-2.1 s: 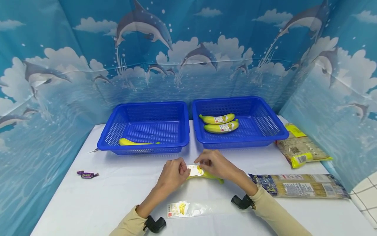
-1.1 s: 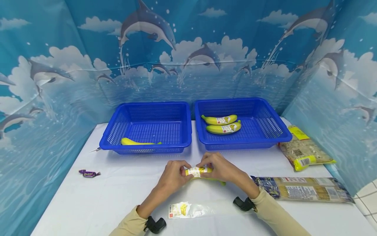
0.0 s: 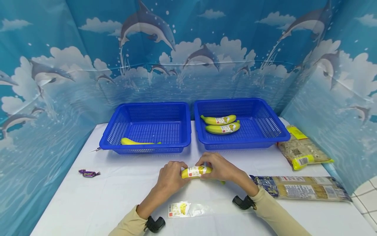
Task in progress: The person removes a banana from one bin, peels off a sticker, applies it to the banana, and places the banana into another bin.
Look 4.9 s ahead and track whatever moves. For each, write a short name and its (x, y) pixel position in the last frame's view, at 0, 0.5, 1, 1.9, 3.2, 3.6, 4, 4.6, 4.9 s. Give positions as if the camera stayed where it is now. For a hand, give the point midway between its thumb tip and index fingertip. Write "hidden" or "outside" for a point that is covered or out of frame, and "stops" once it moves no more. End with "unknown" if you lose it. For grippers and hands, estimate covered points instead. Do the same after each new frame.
yellow banana: (201, 172) (202, 174) (206, 173) (223, 165) (235, 128) (233, 126) (229, 124) stops
white banana sticker: (197, 171) (197, 173) (202, 173) (220, 164) (233, 126) (233, 123) (229, 121) (226, 124) (225, 124)
left hand: (194, 175) (195, 175) (200, 175) (207, 160) (206, 145) stops
right hand: (204, 173) (202, 170) (203, 168) (219, 159) (233, 122) (232, 120) (228, 119) (226, 121) (225, 122)

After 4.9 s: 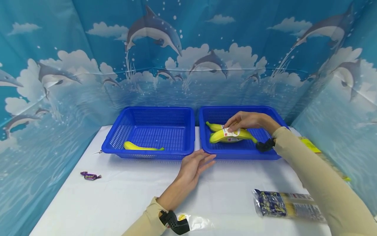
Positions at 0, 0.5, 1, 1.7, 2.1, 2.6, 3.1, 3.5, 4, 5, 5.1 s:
yellow banana: (233, 134) (235, 140) (238, 143) (238, 146) stops
white banana sticker: (232, 132) (234, 139) (237, 143) (237, 146) stops
left hand: (211, 152) (211, 152) (211, 152) (210, 152) (211, 155) (195, 158) (147, 137) (121, 134) (113, 140) stops
right hand: (232, 130) (235, 136) (238, 140) (240, 140) (243, 133) (241, 128) (229, 140) (215, 145) (199, 141) (162, 143) (156, 143)

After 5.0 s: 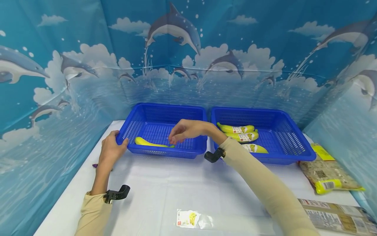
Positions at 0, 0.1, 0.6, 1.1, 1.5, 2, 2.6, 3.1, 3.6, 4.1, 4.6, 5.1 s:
yellow banana: (152, 144) (152, 144) (152, 143) (162, 132) (164, 132) (167, 132) (167, 132) (166, 132) (166, 129) (167, 120) (173, 118) (187, 127)
right hand: (176, 141) (170, 141) (148, 141) (162, 133) (160, 127) (163, 112) (171, 123) (174, 130) (175, 129) (176, 118) (185, 116) (200, 124)

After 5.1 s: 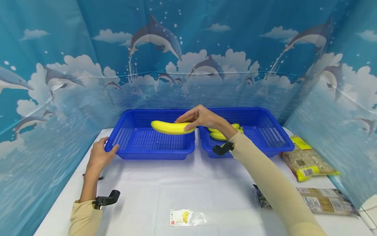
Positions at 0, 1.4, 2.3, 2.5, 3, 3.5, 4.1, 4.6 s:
yellow banana: (173, 128) (198, 172) (199, 187) (199, 187) (199, 186) stops
white banana sticker: (181, 217) (181, 217) (181, 217) (181, 217) (181, 217) (183, 217) (185, 217) (203, 213)
clear sticker backing strip: (211, 217) (211, 217) (211, 217) (211, 217) (211, 217) (212, 215) (214, 215) (227, 215)
left hand: (117, 142) (122, 136) (162, 167) (171, 190) (183, 213) (183, 216) (189, 217) (206, 214)
right hand: (186, 125) (213, 170) (212, 185) (212, 185) (212, 184) (213, 183) (212, 178) (209, 189)

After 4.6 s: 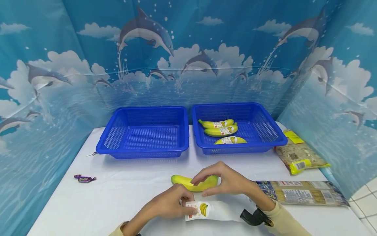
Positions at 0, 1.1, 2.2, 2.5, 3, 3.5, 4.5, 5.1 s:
white banana sticker: (198, 210) (203, 187) (204, 192) (203, 191) (204, 191) (208, 194) (205, 193) (200, 183)
clear sticker backing strip: (221, 212) (224, 193) (226, 194) (225, 194) (224, 194) (222, 196) (211, 210) (202, 212)
left hand: (200, 212) (201, 182) (202, 190) (202, 188) (203, 187) (201, 190) (183, 211) (177, 209)
right hand: (203, 188) (206, 183) (207, 189) (207, 188) (209, 187) (212, 188) (210, 187) (203, 178)

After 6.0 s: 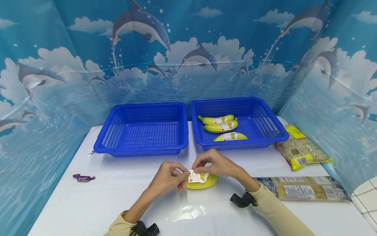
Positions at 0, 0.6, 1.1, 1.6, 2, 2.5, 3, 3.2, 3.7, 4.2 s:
yellow banana: (195, 182) (195, 182) (195, 182) (196, 183) (196, 183) (196, 183) (195, 182) (196, 182) (200, 187) (203, 187)
white banana sticker: (199, 177) (198, 180) (198, 181) (199, 182) (198, 183) (198, 182) (198, 182) (198, 182) (201, 186) (204, 186)
left hand: (195, 175) (195, 180) (194, 181) (197, 179) (199, 181) (199, 182) (195, 184) (195, 184) (198, 186) (201, 185)
right hand: (200, 172) (203, 174) (202, 175) (203, 180) (203, 183) (204, 185) (204, 184) stops

